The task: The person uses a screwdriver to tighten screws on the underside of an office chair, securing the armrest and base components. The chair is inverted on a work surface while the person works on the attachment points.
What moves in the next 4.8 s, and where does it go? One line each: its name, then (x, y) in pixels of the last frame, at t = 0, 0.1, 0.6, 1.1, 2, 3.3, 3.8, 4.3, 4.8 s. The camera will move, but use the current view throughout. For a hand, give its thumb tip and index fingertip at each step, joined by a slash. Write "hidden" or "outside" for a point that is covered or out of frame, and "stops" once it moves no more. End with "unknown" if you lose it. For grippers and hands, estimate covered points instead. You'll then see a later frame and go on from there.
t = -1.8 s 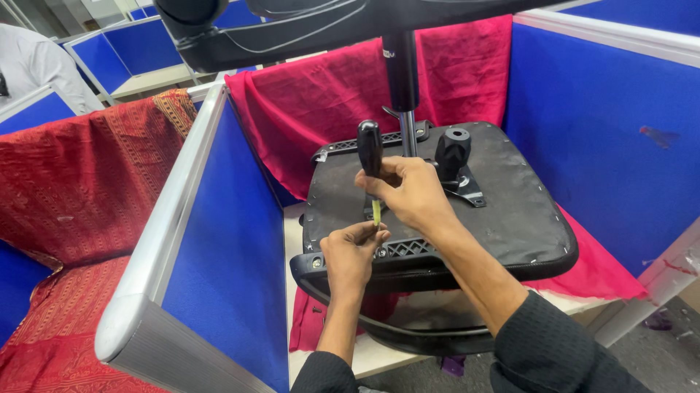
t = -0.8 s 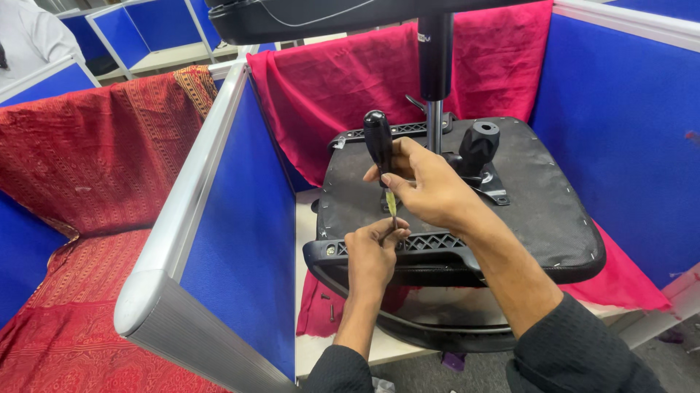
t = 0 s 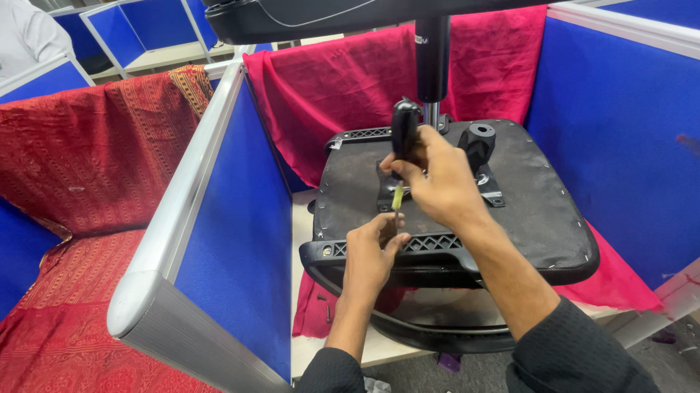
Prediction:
black-handled screwdriver: (401, 167) (425, 158) (436, 181) (438, 237) (442, 239) (443, 234) (436, 159) (439, 169) (413, 185)
left hand: (407, 233)/(401, 219) (404, 241)/(401, 234) (387, 241)/(387, 243) (401, 246)/(393, 242) (394, 254)/(391, 244) (397, 238)/(387, 225) (392, 253)/(380, 232) (392, 254)/(385, 246) (395, 254)/(395, 239)
right hand: (395, 160)/(398, 147) (416, 149)/(424, 132) (434, 186)/(441, 173) (407, 236)/(416, 233) (402, 246)/(416, 237) (408, 247)/(422, 237) (409, 158)/(412, 161) (428, 147)/(427, 152) (398, 167)/(399, 165)

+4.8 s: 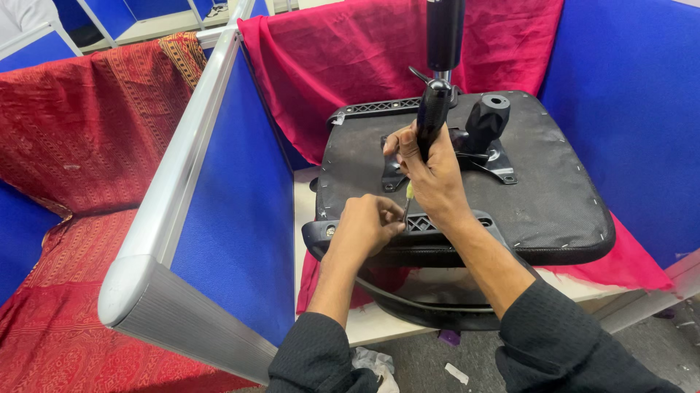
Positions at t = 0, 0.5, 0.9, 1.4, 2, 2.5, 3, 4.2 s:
black-handled screwdriver: (422, 153) (410, 135) (410, 143) (413, 148) (405, 145) (400, 145) (405, 147) (406, 147)
left hand: (400, 228)/(400, 212) (393, 204)/(402, 202) (398, 210)/(406, 203) stops
right hand: (406, 134)/(407, 132) (388, 135)/(398, 123) (379, 149)/(410, 132) (383, 149)/(409, 134) (387, 150)/(404, 128) (380, 151)/(401, 127) (385, 152)/(409, 126) (389, 152)/(405, 128)

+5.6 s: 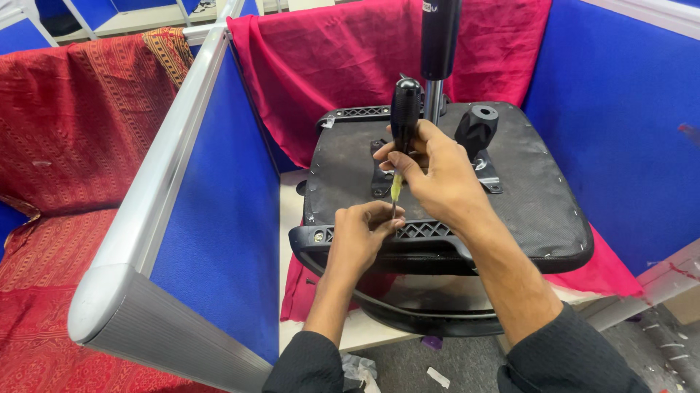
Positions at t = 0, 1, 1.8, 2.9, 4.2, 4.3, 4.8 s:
left hand: (400, 222)/(399, 213) (397, 231)/(395, 216) (397, 235)/(391, 221) (400, 235)/(392, 226) (405, 210)/(394, 204) (402, 210)/(392, 204) (397, 218)/(400, 209)

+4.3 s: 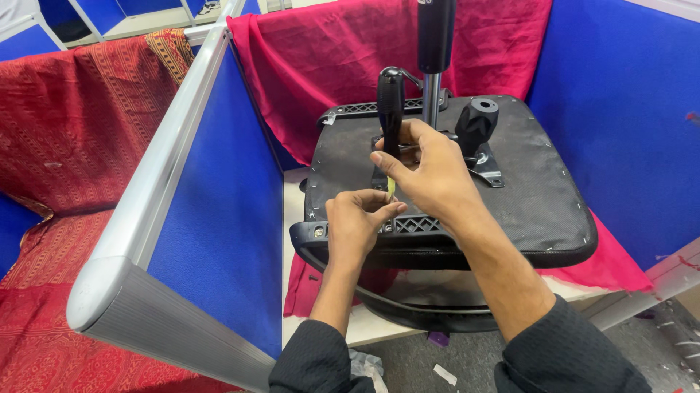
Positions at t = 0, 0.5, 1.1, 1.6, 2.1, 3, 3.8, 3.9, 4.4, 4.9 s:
black-handled screwdriver: (390, 142) (392, 142) (402, 148) (391, 143) (395, 147) (451, 198) (454, 198) (454, 198) (453, 198) (453, 203)
left hand: (402, 204)/(392, 198) (398, 212)/(401, 203) (405, 210)/(392, 204) (407, 211)/(398, 206) (399, 211)/(396, 203) (388, 212)/(387, 208) (385, 213)/(386, 202) (390, 202)/(390, 197) (383, 216)/(378, 213) (391, 202)/(393, 198)
right hand: (377, 157)/(386, 141) (388, 149)/(380, 139) (386, 154)/(389, 142) (381, 153)/(385, 139) (378, 158)/(382, 149) (427, 197)/(429, 190) (429, 196)/(434, 194) (431, 195)/(436, 195) (430, 197)/(436, 195) (431, 201)/(437, 195)

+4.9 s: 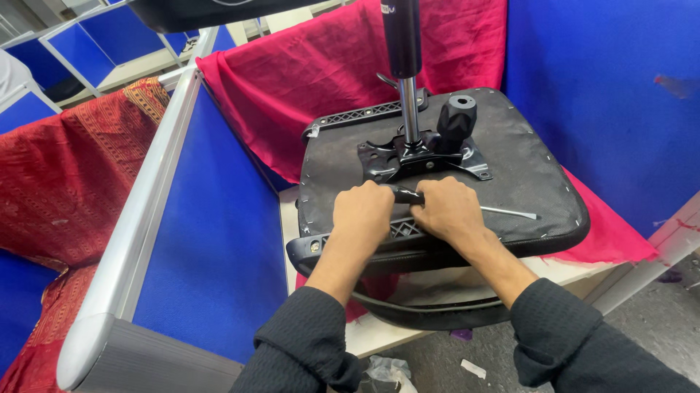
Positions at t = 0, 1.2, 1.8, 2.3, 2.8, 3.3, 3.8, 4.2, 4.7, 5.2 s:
black-handled screwdriver: (440, 202) (443, 201) (445, 201) (446, 202) (445, 203) (446, 202) (448, 203) (447, 204) (454, 201) (468, 197)
black office chair: (431, 177) (432, 174) (432, 175) (434, 174) (433, 176) (432, 175) (433, 174) (432, 176) (438, 174) (448, 174)
left hand: (378, 209)/(380, 205) (388, 234)/(380, 214) (388, 208)/(389, 203) (385, 207)/(388, 204) (383, 212)/(385, 210) (383, 241)/(387, 222) (383, 236)/(387, 223) (390, 216)/(395, 214) (394, 228)/(397, 223) (408, 216)/(405, 219)
right hand: (417, 203)/(423, 196) (421, 206)/(426, 197) (421, 205)/(426, 199) (424, 207)/(427, 199) (420, 206)/(426, 199) (422, 205)/(426, 199) (423, 205)/(427, 199) (422, 205)/(429, 200) (430, 203)/(436, 199) (446, 196)/(450, 192)

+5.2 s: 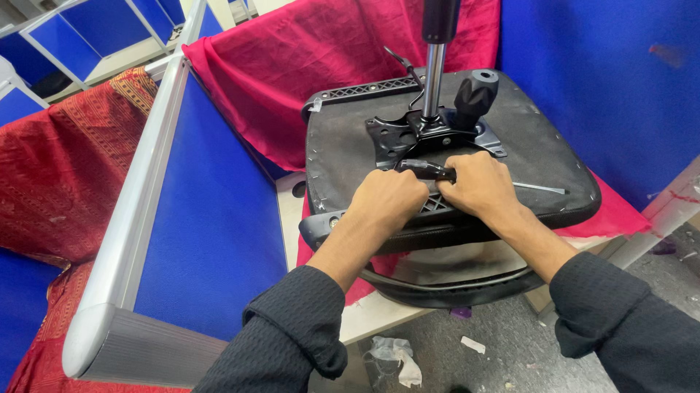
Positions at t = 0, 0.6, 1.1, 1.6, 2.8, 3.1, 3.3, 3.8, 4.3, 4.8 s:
black-handled screwdriver: (466, 178) (472, 177) (475, 176) (477, 175) (445, 181) (445, 182) (447, 182) (440, 187) (418, 126) (317, 173)
black office chair: (445, 155) (452, 155) (454, 154) (451, 155) (427, 162) (424, 163) (425, 163) (423, 162) (419, 171) (418, 174)
left hand: (406, 199)/(403, 203) (404, 215)/(405, 203) (424, 226)/(413, 200) (430, 204)/(422, 197) (322, 297)/(317, 288) (328, 299)/(319, 290) (326, 297)/(319, 290) (299, 253)/(295, 244) (329, 244)/(307, 228) (317, 239)/(314, 223)
right hand: (444, 178)/(447, 174) (450, 178)/(451, 171) (453, 175)/(455, 169) (453, 175)/(454, 170) (423, 186)/(426, 180) (422, 183)/(427, 180) (425, 183)/(428, 182) (416, 187)/(422, 183) (394, 109)/(394, 134) (286, 163)/(313, 191)

